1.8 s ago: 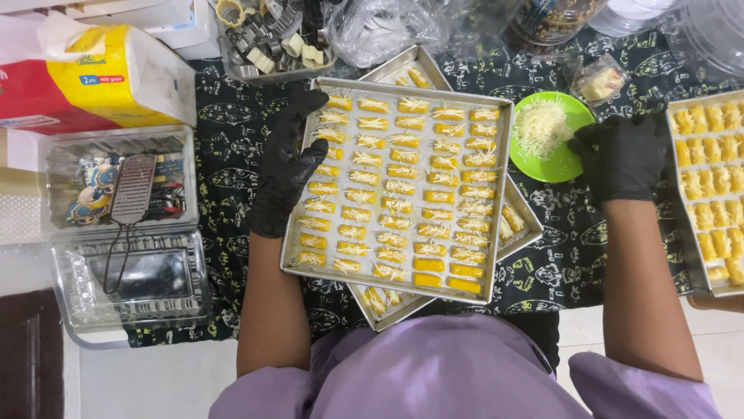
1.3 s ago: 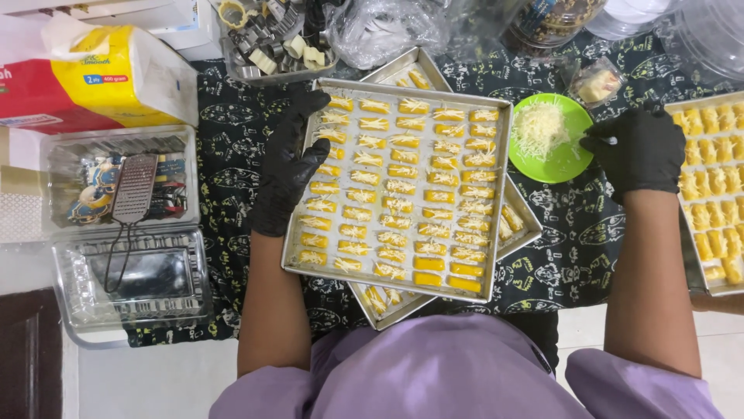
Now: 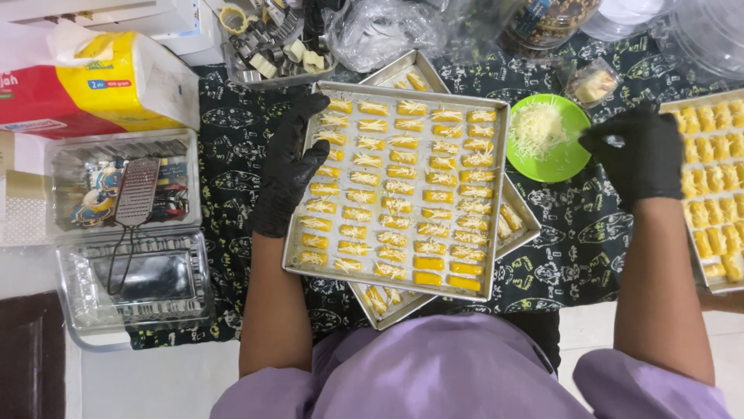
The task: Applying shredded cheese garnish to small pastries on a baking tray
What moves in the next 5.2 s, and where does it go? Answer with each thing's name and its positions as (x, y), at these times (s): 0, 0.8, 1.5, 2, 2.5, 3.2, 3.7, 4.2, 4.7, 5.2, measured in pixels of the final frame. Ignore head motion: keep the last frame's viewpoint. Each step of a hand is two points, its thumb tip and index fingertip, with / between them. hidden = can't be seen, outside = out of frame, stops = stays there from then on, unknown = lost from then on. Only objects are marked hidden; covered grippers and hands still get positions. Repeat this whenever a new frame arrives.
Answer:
pinch of shredded cheese: (580, 139) (468, 216) (424, 262) (432, 263) stops
right hand: (581, 138)/(590, 131) (483, 219)/(480, 210) (422, 266)/(425, 260) (435, 270)/(436, 262) (441, 268)/(440, 259) (584, 131)/(589, 125) (577, 137)/(577, 130) (542, 161)/(567, 138) (569, 142)/(579, 133) (568, 155)/(584, 146)

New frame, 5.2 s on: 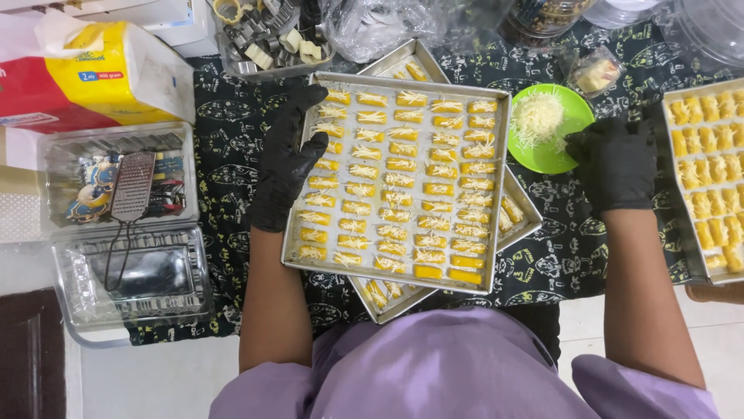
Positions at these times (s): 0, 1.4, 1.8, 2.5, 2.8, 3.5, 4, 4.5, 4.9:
pinch of shredded cheese: (564, 143) (578, 156) (490, 241) (470, 262) stops
right hand: (570, 147)/(586, 137) (579, 155)/(600, 123) (499, 251)/(494, 236) (477, 268)/(475, 254) (474, 271)/(475, 259) (485, 273)/(487, 261) (597, 127)/(599, 120) (560, 132)/(572, 108) (567, 121)/(576, 112)

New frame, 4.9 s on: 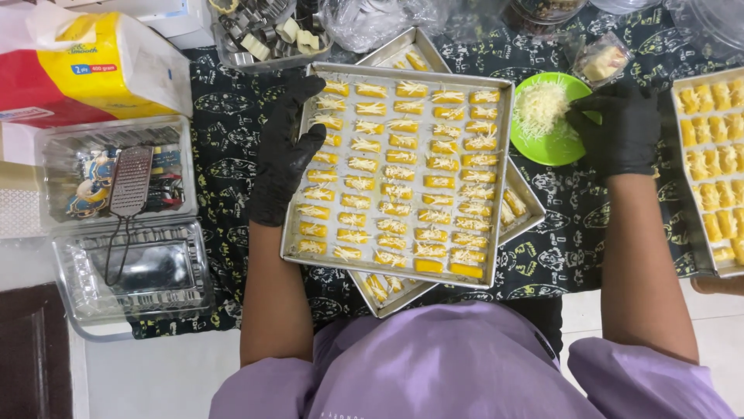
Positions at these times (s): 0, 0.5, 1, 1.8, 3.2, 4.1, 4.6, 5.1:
pinch of shredded cheese: hidden hidden (564, 120) (572, 134) (423, 267) (433, 270) (459, 272) (461, 273)
right hand: (570, 112)/(580, 102) (573, 129)/(586, 112) (570, 121)/(580, 113) (574, 142)/(591, 125) (426, 270)/(427, 263) (439, 270)/(444, 265) (466, 280)/(469, 270) (466, 279)/(471, 272)

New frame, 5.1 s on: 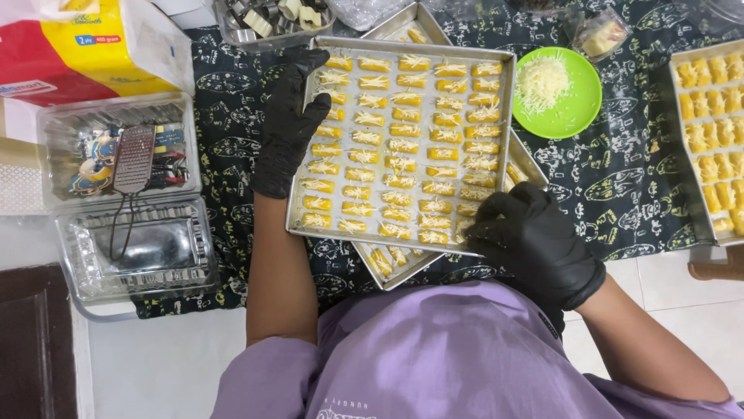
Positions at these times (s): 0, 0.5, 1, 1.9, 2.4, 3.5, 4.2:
left hand: (325, 94)/(321, 60) (325, 94)/(320, 59) (326, 93)/(321, 59) (321, 98)/(318, 53) (322, 95)/(319, 51) (235, 76)/(238, 69) (261, 77)/(257, 61)
right hand: (467, 243)/(471, 237) (476, 244)/(480, 231) (498, 236)/(493, 231) (582, 68)/(621, 38) (571, 75)/(583, 71) (596, 64)/(598, 67) (577, 77)/(576, 69)

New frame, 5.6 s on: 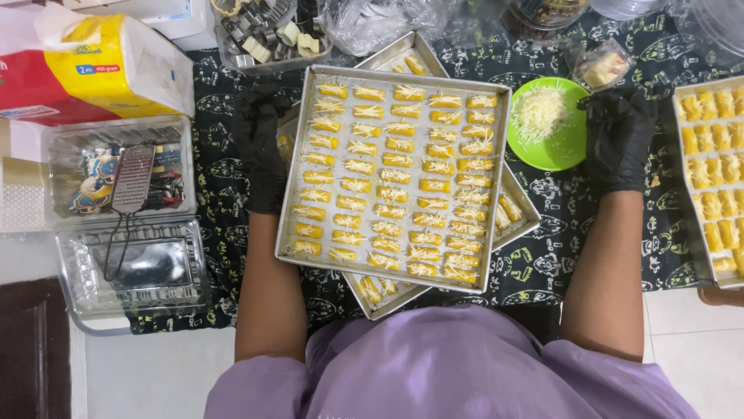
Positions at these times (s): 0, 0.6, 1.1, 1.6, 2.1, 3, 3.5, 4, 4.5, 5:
right hand: (599, 100)/(586, 99) (560, 119)/(571, 102) (560, 114)/(568, 104) (584, 109)/(593, 101) (576, 118)/(588, 106) (580, 116)/(588, 110) (575, 118)/(584, 109) (575, 108)/(587, 105) (581, 115)/(590, 108) (578, 123)/(588, 113)

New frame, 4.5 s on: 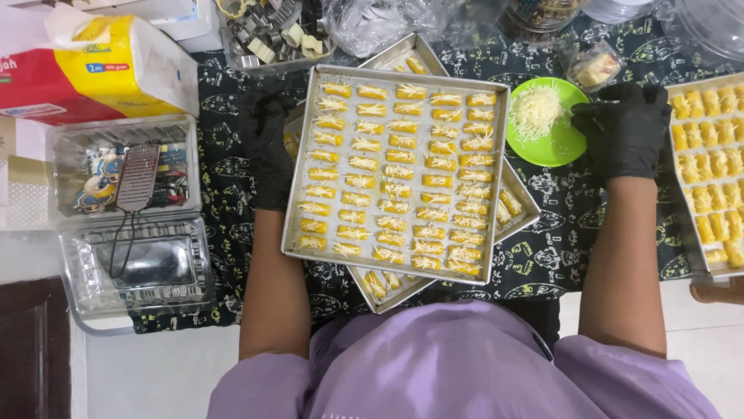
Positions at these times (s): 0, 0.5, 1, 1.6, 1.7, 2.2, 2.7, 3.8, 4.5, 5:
pinch of shredded cheese: hidden hidden hidden hidden hidden hidden hidden (561, 117) (570, 118) (567, 138)
right hand: (577, 116)/(585, 109) (573, 124)/(582, 115) (582, 113)/(593, 103) (585, 119)/(587, 112) (590, 116)/(590, 109) (589, 113)/(594, 109) (576, 133)/(590, 104) (561, 123)/(577, 109) (575, 122)/(583, 112) (566, 146)/(573, 140)

